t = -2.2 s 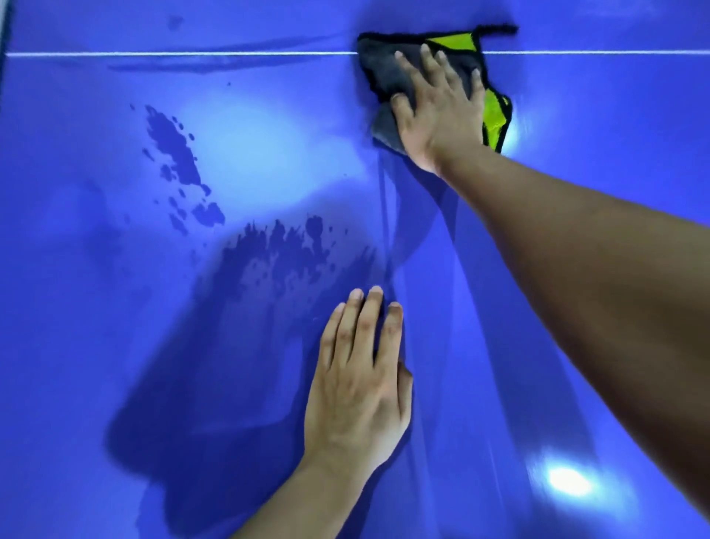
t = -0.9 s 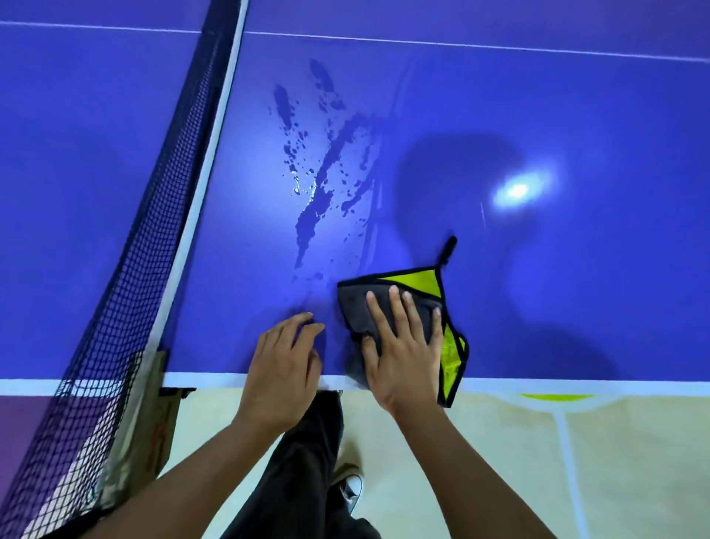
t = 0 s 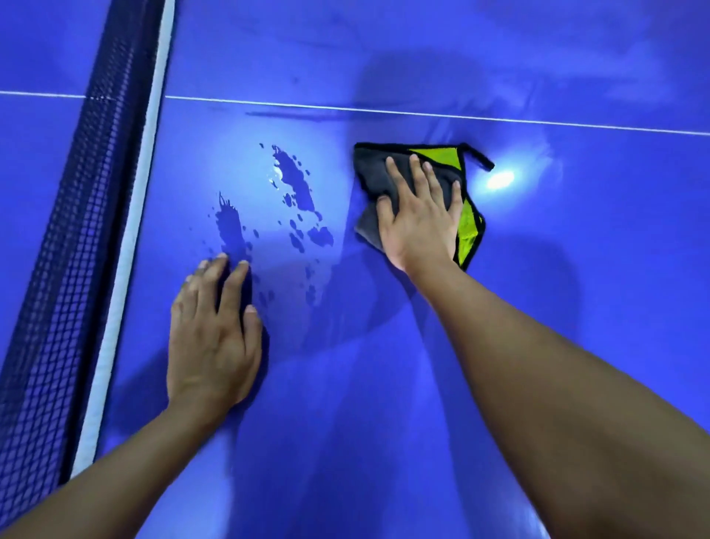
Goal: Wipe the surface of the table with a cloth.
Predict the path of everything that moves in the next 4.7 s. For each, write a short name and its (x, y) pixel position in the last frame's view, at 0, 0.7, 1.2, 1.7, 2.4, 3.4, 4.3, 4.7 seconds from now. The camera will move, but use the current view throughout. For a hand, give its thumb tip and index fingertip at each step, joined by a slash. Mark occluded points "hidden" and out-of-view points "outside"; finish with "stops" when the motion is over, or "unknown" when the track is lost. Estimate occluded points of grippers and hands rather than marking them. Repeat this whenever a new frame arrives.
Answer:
gray and lime-green cleaning cloth: (417, 200) (375, 208) outside outside (378, 222) (656, 182) (452, 230) (696, 298)
left hand: (246, 306)/(234, 268) (241, 301)/(233, 266) (224, 501)/(218, 447) outside/(241, 521) (365, 371)/(359, 322) (470, 329)/(452, 289) (469, 444)/(459, 391) (476, 444)/(459, 395)
right hand: (388, 198)/(396, 161) (343, 216)/(348, 176) outside/(301, 500) outside (353, 226)/(354, 188) (630, 177)/(641, 153) (438, 245)/(430, 208) (675, 298)/(680, 266)

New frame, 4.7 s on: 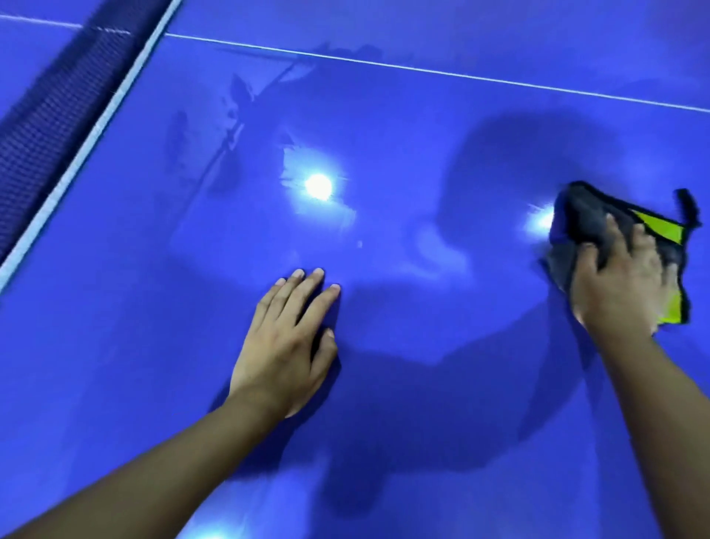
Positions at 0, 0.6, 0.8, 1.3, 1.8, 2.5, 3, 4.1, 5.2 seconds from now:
gray and lime-green cleaning cloth: (619, 253) (338, 230) (207, 273) (539, 360) (590, 438) (129, 421) outside (83, 347) (209, 89)
left hand: (325, 330)/(329, 292) (197, 426)/(216, 380) (191, 451)/(208, 396) (187, 449)/(208, 394) (148, 519)/(170, 451) outside outside outside (90, 357)/(84, 308)
right hand: (590, 246)/(612, 223) (313, 238)/(316, 196) (178, 294)/(176, 249) (504, 364)/(526, 322) (550, 428)/(569, 379) (97, 444)/(113, 388) (299, 532)/(349, 470) (39, 362)/(89, 310) (187, 98)/(193, 72)

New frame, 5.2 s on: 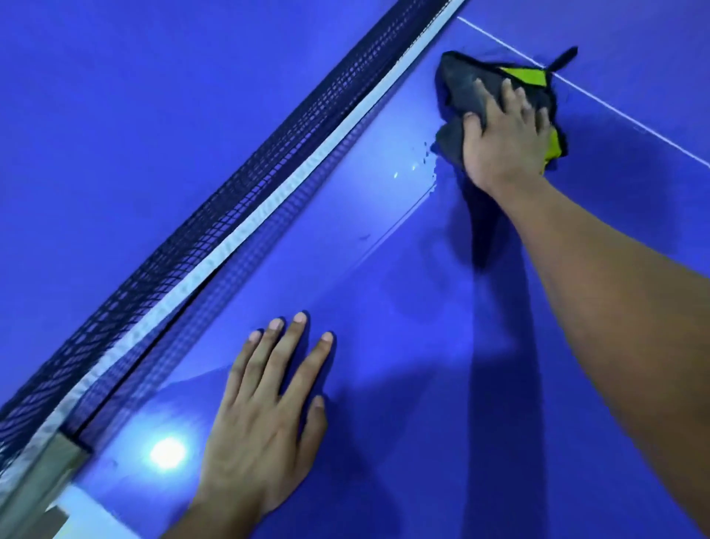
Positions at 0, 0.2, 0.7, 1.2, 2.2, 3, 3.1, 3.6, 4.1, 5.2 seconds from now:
gray and lime-green cleaning cloth: (498, 113) (402, 169) (156, 414) (300, 243) (631, 142) (588, 164) (652, 221) (396, 115) (587, 266) (312, 218)
left hand: (316, 391)/(322, 332) (256, 417)/(254, 359) outside/(10, 510) (172, 489)/(184, 416) (317, 215)/(320, 174) (311, 215)/(319, 174) (311, 216)/(319, 175) (308, 217)/(315, 180) (309, 219)/(318, 178) (211, 341)/(231, 285)
right hand: (474, 116)/(485, 84) (373, 181)/(379, 141) (101, 451)/(119, 383) (262, 253)/(274, 207) (603, 126)/(634, 114) (557, 158)/(592, 139) (618, 206)/(654, 195) (362, 115)/(388, 84) (550, 259)/(588, 234) (277, 227)/(301, 184)

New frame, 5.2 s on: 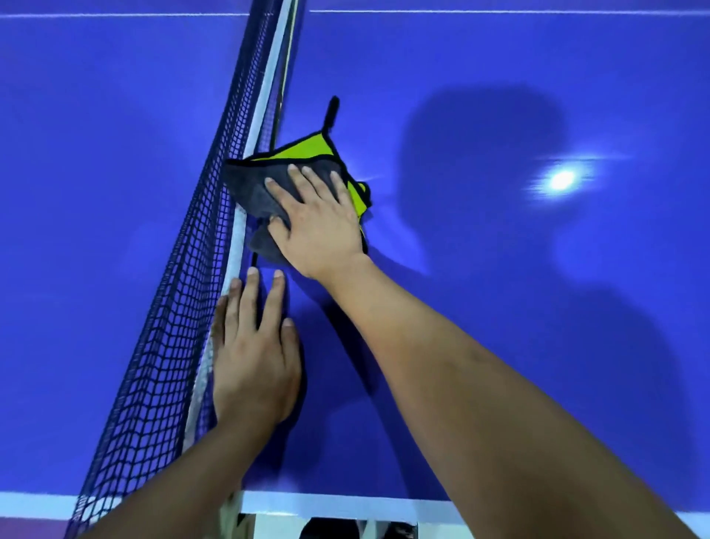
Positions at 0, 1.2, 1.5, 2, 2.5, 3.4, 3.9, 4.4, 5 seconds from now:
gray and lime-green cleaning cloth: (300, 198) (380, 263) (277, 298) (592, 354) (283, 397) (609, 470) outside outside outside
left hand: (283, 321)/(272, 277) (250, 445)/(244, 391) (256, 468)/(251, 425) (284, 487)/(285, 434) (239, 472)/(248, 418) (416, 493)/(405, 426) outside unknown
right hand: (278, 217)/(276, 179) (349, 280)/(353, 235) (245, 325)/(242, 278) (555, 354)/(582, 317) (252, 452)/(248, 396) (578, 495)/(574, 427) outside/(497, 522) outside outside

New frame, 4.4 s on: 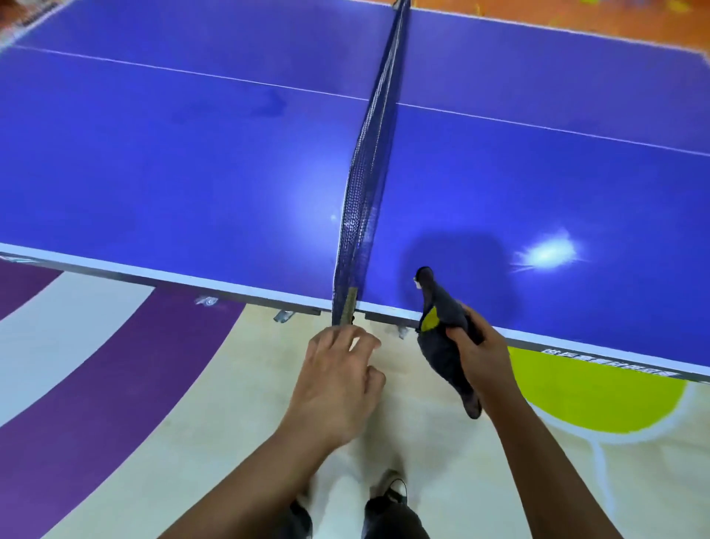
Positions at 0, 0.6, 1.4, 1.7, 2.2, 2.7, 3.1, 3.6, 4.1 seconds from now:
gray and lime-green cleaning cloth: (446, 336) (284, 232) (297, 266) (307, 250) (335, 168) (360, 105) (353, 121) (322, 199) (281, 261)
left hand: (371, 363)/(379, 341) (225, 314)/(235, 302) (235, 270)/(250, 255) (233, 236)/(246, 217) (275, 159)/(278, 146) (276, 164)/(278, 147) (278, 162)/(280, 146) (268, 173)/(273, 159) (212, 269)/(222, 247)
right hand: (451, 326)/(446, 302) (293, 231)/(287, 207) (285, 270)/(294, 251) (293, 249)/(306, 231) (324, 165)/(334, 154) (349, 101)/(357, 95) (344, 119)/(351, 113) (314, 199)/(323, 187) (263, 265)/(278, 250)

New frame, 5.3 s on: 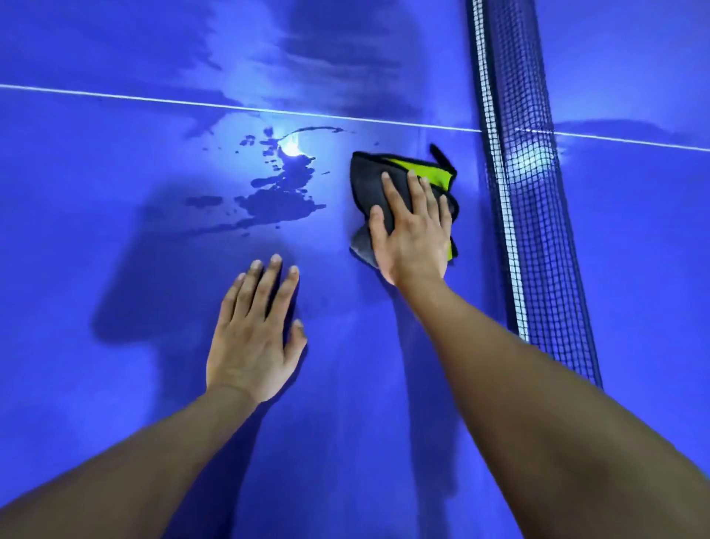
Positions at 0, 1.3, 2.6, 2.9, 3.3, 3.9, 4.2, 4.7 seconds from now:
gray and lime-green cleaning cloth: (402, 207) (327, 454) (266, 410) (294, 243) (300, 101) (217, 250) (194, 419) outside
left hand: (292, 318)/(283, 270) (234, 524)/(237, 476) (157, 379)/(146, 326) (151, 316)/(140, 262) (147, 303)/(138, 251) (131, 307)/(126, 265) (102, 467)/(102, 421) outside
right hand: (381, 209)/(393, 178) (303, 471)/(310, 419) (240, 418)/(251, 368) (268, 244)/(280, 206) (271, 95)/(287, 71) (189, 258)/(199, 219) (161, 432)/(175, 378) outside

